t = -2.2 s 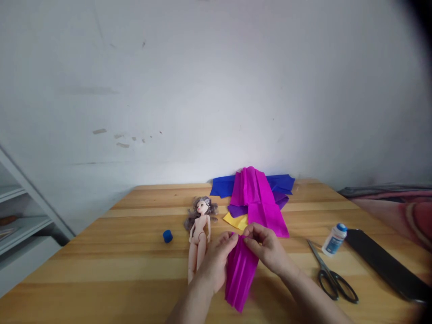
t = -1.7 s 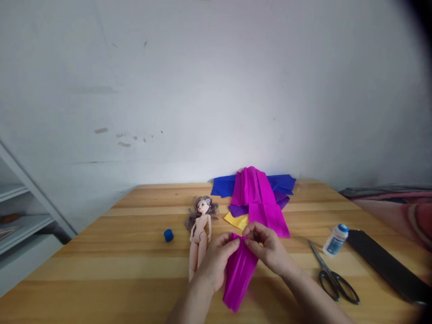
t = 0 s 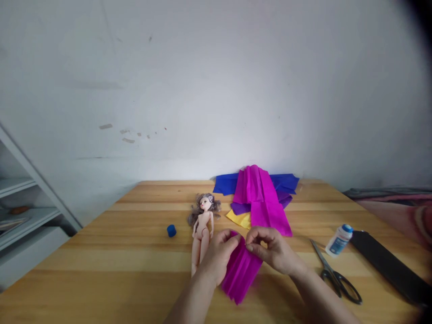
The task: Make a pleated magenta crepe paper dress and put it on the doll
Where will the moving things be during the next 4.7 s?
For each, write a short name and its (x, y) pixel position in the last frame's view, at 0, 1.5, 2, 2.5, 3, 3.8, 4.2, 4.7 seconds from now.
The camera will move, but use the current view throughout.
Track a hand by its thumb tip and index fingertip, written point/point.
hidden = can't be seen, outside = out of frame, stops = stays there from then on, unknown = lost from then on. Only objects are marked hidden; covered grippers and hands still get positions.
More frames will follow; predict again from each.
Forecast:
pleated magenta crepe paper piece: (242, 270) (269, 299) (252, 288) (247, 279) (244, 274) stops
narrow magenta crepe paper strip: hidden (230, 260) (233, 268) (233, 272) hidden hidden hidden hidden
left hand: (241, 237)/(240, 240) (237, 230)/(234, 234) (246, 238)/(243, 242) (244, 239)/(244, 244) (241, 240)/(242, 248) stops
right hand: (248, 246)/(251, 250) (269, 277)/(270, 271) (255, 252)/(258, 251) (251, 246)/(254, 245) (249, 244)/(254, 240) (249, 243)/(252, 240) stops

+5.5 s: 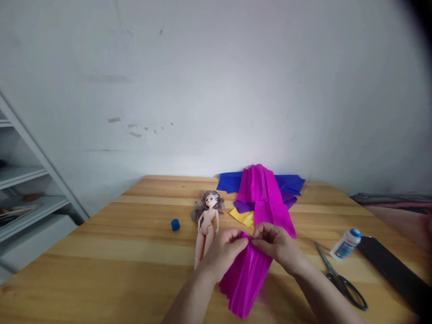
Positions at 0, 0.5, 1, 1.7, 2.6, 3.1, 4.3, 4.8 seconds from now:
pleated magenta crepe paper piece: (246, 274) (248, 263) (255, 250) (255, 250) (251, 256) (252, 258) (256, 248) (258, 244)
left hand: (248, 240)/(248, 246) (251, 248)/(250, 244) (247, 253)/(244, 243) (240, 249)/(242, 243) (247, 249)/(249, 242) (254, 248)/(249, 245) (245, 254)/(238, 255) (243, 255)/(242, 253)
right hand: (251, 240)/(256, 241) (254, 236)/(261, 237) (260, 229)/(266, 231) (261, 228)/(267, 230) (255, 232)/(259, 233) (254, 232)/(257, 239) (261, 228)/(267, 232) (265, 224)/(270, 229)

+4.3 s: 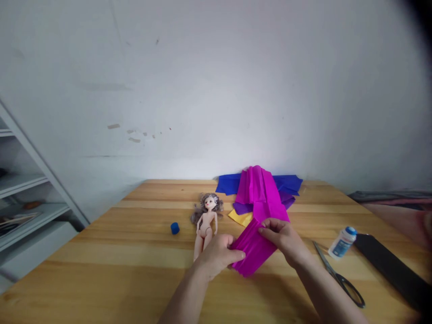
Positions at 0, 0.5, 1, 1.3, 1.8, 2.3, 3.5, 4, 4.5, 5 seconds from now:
pleated magenta crepe paper piece: (254, 248) (255, 245) (256, 247) (253, 252) (251, 256) (252, 254) (251, 254) (255, 245) (251, 254) (242, 251)
right hand: (257, 228)/(264, 233) (261, 225)/(267, 230) (260, 227)/(266, 232) (255, 231)/(261, 237) (252, 236)/(261, 241) (256, 235)/(261, 239) (255, 232)/(261, 237) (261, 226)/(266, 230) (255, 233)/(260, 238) (263, 220)/(256, 225)

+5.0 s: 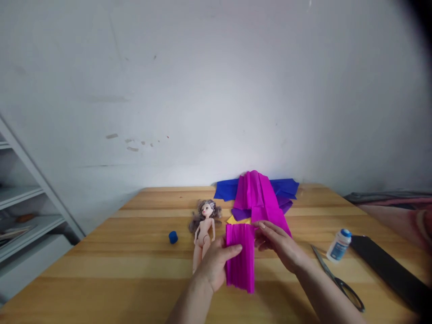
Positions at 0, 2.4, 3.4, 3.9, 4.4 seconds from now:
pleated magenta crepe paper piece: (240, 257) (246, 267) (247, 256) (262, 284) (267, 296)
left hand: (243, 248)/(244, 236) (233, 236)/(242, 235) (247, 250)/(249, 253) (272, 292)/(279, 286) (244, 293)/(249, 280)
right hand: (260, 226)/(254, 231) (246, 243)/(247, 251) (256, 257)/(252, 255) (298, 301)/(287, 301) (310, 315)/(298, 314)

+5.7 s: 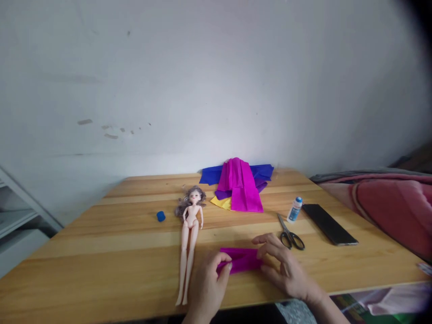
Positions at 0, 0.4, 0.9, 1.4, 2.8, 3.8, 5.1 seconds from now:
left hand: (227, 264)/(230, 263) (222, 270)/(229, 268) (221, 270)/(227, 269) (222, 272)/(228, 260) (225, 271)/(229, 254) (224, 269)/(226, 253) (232, 275)/(234, 265)
right hand: (267, 268)/(261, 263) (261, 263)/(256, 264) (259, 269)/(255, 271) (250, 268)/(246, 272) (252, 266)/(247, 268) (252, 257)/(248, 260) (294, 216)/(308, 202)

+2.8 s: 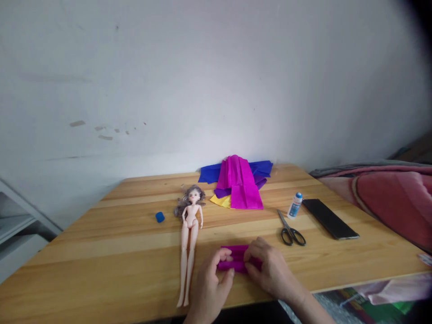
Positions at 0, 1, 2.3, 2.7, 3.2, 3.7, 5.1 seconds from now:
pleated magenta crepe paper piece: (238, 258) (239, 259) (244, 264) (242, 264) (242, 261) (242, 262) (243, 266)
left hand: (226, 270)/(229, 253) (225, 268)/(227, 252) (233, 274)/(235, 264) (226, 285)/(232, 281) (236, 286)/(238, 277) (237, 277)/(237, 280) (231, 293)/(233, 294)
right hand: (253, 264)/(248, 267) (253, 255)/(249, 258) (294, 212)/(309, 198) (259, 290)/(259, 298) (260, 274)/(260, 281) (262, 271)/(262, 281) (266, 281)/(264, 289)

